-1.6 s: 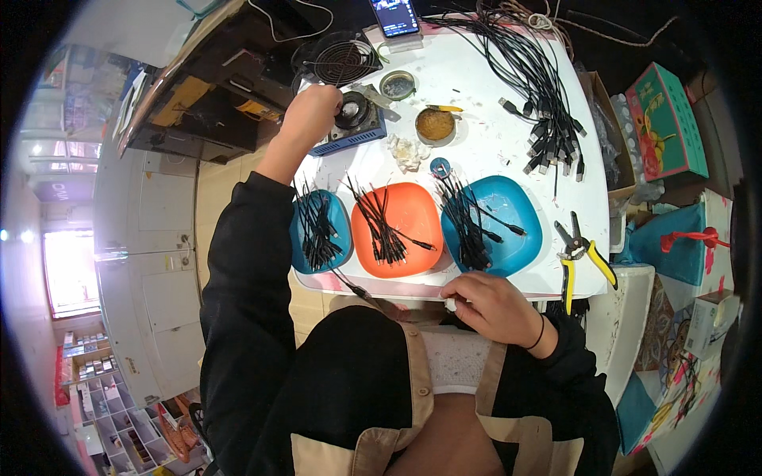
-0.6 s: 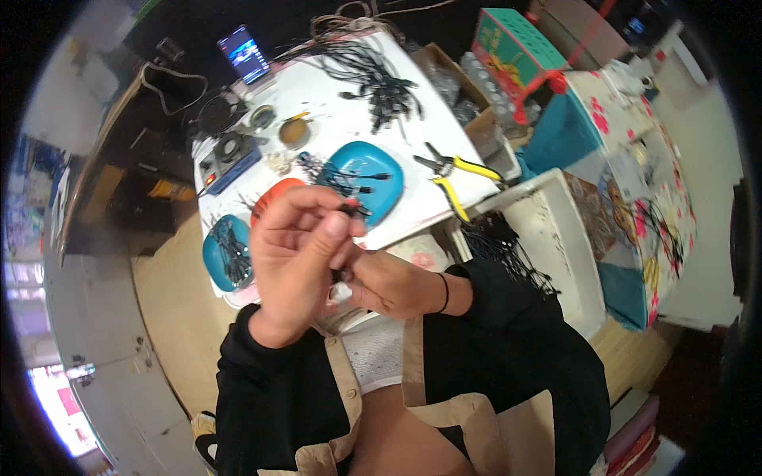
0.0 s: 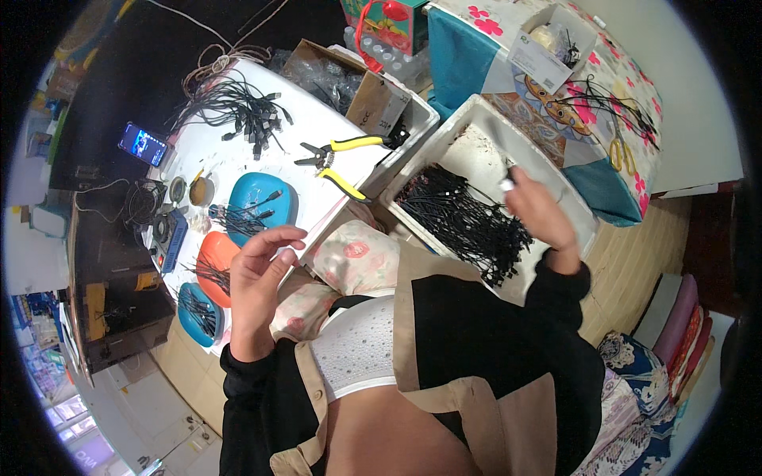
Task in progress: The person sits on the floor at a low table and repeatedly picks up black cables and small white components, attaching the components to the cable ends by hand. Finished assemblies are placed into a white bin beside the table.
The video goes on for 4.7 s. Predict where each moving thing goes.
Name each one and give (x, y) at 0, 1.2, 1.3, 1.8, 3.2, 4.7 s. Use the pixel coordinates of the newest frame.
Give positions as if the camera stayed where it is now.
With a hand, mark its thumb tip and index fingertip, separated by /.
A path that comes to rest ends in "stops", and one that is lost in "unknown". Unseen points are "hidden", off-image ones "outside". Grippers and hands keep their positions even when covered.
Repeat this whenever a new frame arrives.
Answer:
short black connector cable: hidden hidden hidden hidden (207, 305) (215, 336)
left hand: (292, 254)/(294, 233) (278, 281)/(285, 273) (282, 285)/(290, 277) (245, 305)/(248, 294) (199, 303)/(198, 309) (188, 312)/(189, 298)
right hand: (507, 193)/(509, 189) (343, 115)/(342, 109) (341, 114)/(343, 110) (353, 37)/(352, 31) (200, 99)/(201, 89) (209, 313)/(212, 311)

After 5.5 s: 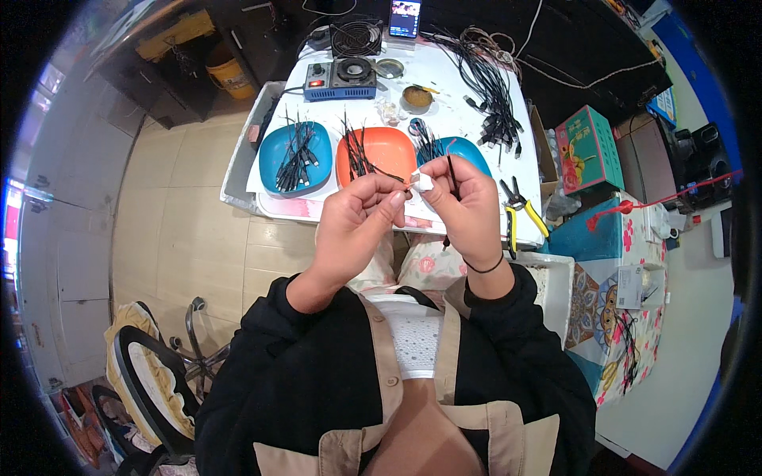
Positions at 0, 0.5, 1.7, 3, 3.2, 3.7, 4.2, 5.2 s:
short black connector cable: (388, 196) (370, 209) (393, 220) (387, 229) (385, 234) (393, 240) (412, 230) (411, 186)
short black connector cable: (454, 196) (453, 202) (405, 216) (406, 216) (404, 220) (403, 235) (415, 229) (414, 189)
left hand: (401, 197)/(406, 194) (392, 196)/(393, 189) (395, 187)/(408, 181) (403, 205)/(414, 200) (403, 211)/(414, 205) (404, 222)/(415, 222) (410, 222)/(417, 213) (417, 167)/(423, 154)
right hand: (417, 181)/(419, 175) (416, 187)/(416, 181) (411, 196)/(398, 190) (429, 200)/(429, 194) (419, 203)/(420, 197) (419, 208)/(413, 197) (422, 202)/(412, 195) (453, 162)/(450, 155)

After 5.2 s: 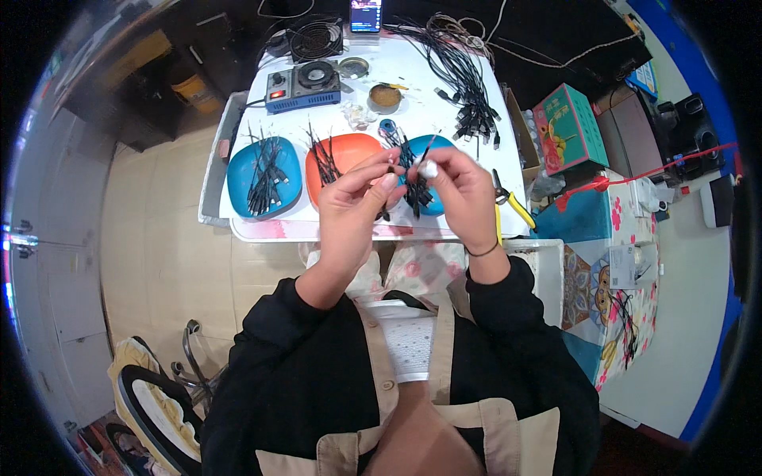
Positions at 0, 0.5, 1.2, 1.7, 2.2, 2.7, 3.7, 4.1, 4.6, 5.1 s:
short black connector cable: (385, 200) (381, 225) (385, 246) (380, 242) (376, 215) (407, 196) (409, 251) (415, 247) (411, 264) (404, 275)
short black connector cable: (388, 202) (385, 222) (389, 246) (384, 243) (379, 218) (409, 199) (411, 254) (417, 250) (414, 267) (407, 275)
short black connector cable: (420, 169) (394, 220) (392, 242) (388, 239) (381, 218) (412, 199) (414, 254) (418, 250) (416, 267) (408, 275)
long black USB cable: hidden hidden hidden hidden (475, 98) (472, 187) (465, 182) (444, 209) (434, 226) (439, 242)
left hand: (389, 179)/(395, 164) (391, 200)/(398, 186) (394, 216)/(406, 210) (397, 218)/(409, 216) (382, 187)/(391, 192) (406, 155)/(419, 159) (420, 205)/(435, 209) (433, 210)/(446, 199) (430, 225)/(444, 224) (432, 243)/(443, 244)
right hand: (428, 167)/(424, 160) (417, 200)/(416, 186) (420, 204)/(411, 191) (419, 203)/(401, 195) (476, 98)/(484, 100) (470, 144)/(466, 148) (491, 185)/(487, 163) (456, 207)/(457, 198) (464, 219)/(450, 203) (464, 223)/(442, 214)

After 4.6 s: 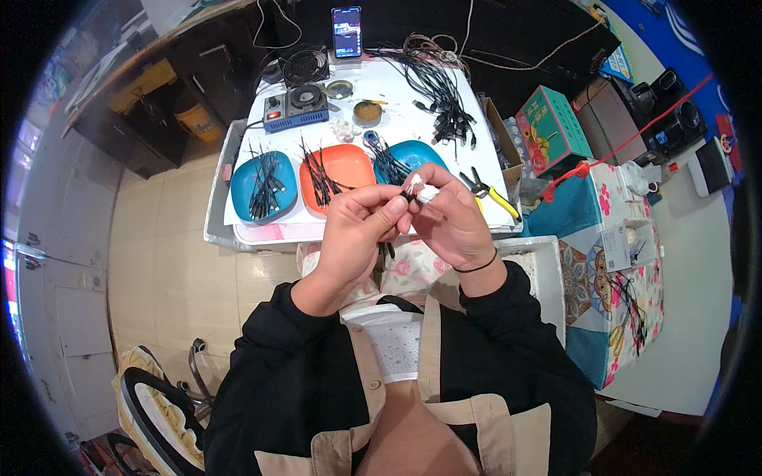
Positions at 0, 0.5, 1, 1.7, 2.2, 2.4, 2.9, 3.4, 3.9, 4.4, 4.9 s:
short black connector cable: (388, 238) (383, 249) (385, 245) (391, 236) (373, 257) (374, 257) (347, 227) (338, 230) (368, 254) (368, 273) (372, 275)
short black connector cable: (391, 240) (385, 249) (387, 245) (394, 236) (376, 260) (376, 259) (348, 229) (338, 232) (370, 256) (371, 274) (374, 276)
short black connector cable: (393, 240) (386, 249) (388, 245) (395, 236) (378, 259) (378, 259) (349, 231) (337, 234) (372, 256) (373, 274) (376, 276)
long black USB cable: (405, 202) (411, 216) (407, 213) (409, 226) (401, 234) (404, 234) (406, 233) (404, 233) (381, 237) (379, 257) (381, 253)
left hand: (401, 201)/(414, 200) (405, 217)/(415, 219) (404, 215)/(414, 215) (406, 229)/(413, 232) (398, 238)/(405, 245) (400, 237)/(407, 244) (394, 243)/(405, 224) (391, 253)/(401, 231) (375, 240)/(383, 228) (365, 255)/(376, 249) (370, 251)/(382, 244)
right hand: (430, 192)/(417, 181) (430, 196)/(412, 193) (414, 198)/(413, 178) (418, 210)/(425, 221) (430, 239)/(425, 214) (429, 236)/(428, 220) (432, 232)/(428, 223) (424, 239)/(418, 232) (417, 238)/(412, 221) (411, 233)/(408, 221) (410, 253)/(401, 238)

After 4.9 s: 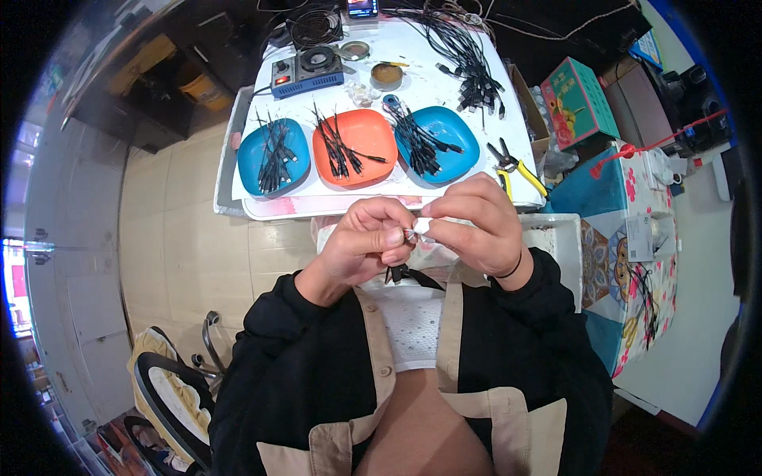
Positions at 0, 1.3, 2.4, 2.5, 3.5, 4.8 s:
short black connector cable: (395, 262) (396, 271) (410, 219) (409, 214) hidden hidden
short black connector cable: (398, 263) (398, 272) (412, 219) (411, 214) hidden hidden
short black connector cable: (400, 263) (401, 272) (414, 219) (412, 214) hidden hidden
long black USB cable: (406, 238) (410, 244) (423, 214) (421, 210) (315, 184) (295, 199)
left hand: (393, 236)/(407, 228) (399, 242)/(413, 237) (416, 216)/(430, 207) (416, 213)/(430, 204) (369, 74)/(370, 73) (297, 63)/(301, 61)
right hand: (438, 238)/(429, 223) (449, 238)/(438, 223) (441, 209)/(439, 201) (439, 206)/(437, 198) (423, 181)/(412, 173) (414, 204)/(403, 193)

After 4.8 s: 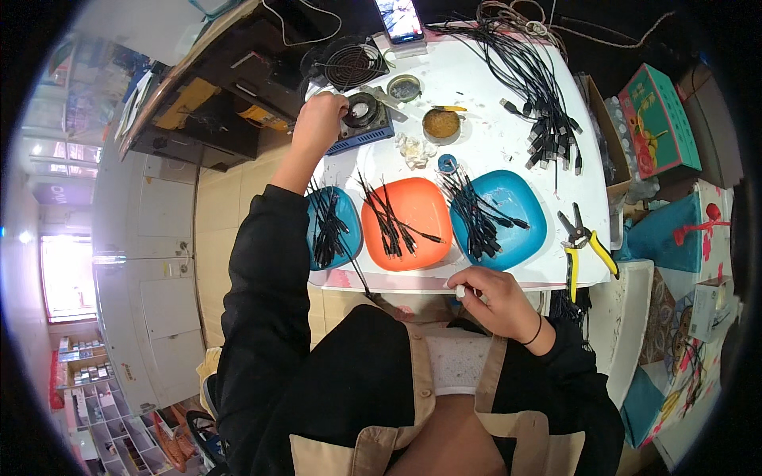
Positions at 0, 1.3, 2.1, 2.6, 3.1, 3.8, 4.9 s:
short black connector cable: hidden (442, 312) (564, 313) hidden hidden hidden hidden
short black connector cable: hidden (444, 316) (564, 313) hidden hidden hidden hidden
short black connector cable: hidden (447, 319) (564, 313) hidden hidden hidden hidden
long black USB cable: (352, 262) (427, 370) (562, 326) hidden hidden hidden hidden
left hand: (340, 111)/(344, 107) (436, 274)/(448, 260) (436, 214)/(447, 195) (357, 10)/(394, 6) outside outside (210, 467)/outside
right hand: (466, 293)/(455, 283) (446, 329)/(448, 288) (566, 309)/(569, 311) (570, 314)/(574, 314) (574, 315)/(575, 314) (626, 303)/(631, 300) (537, 303)/(535, 285)

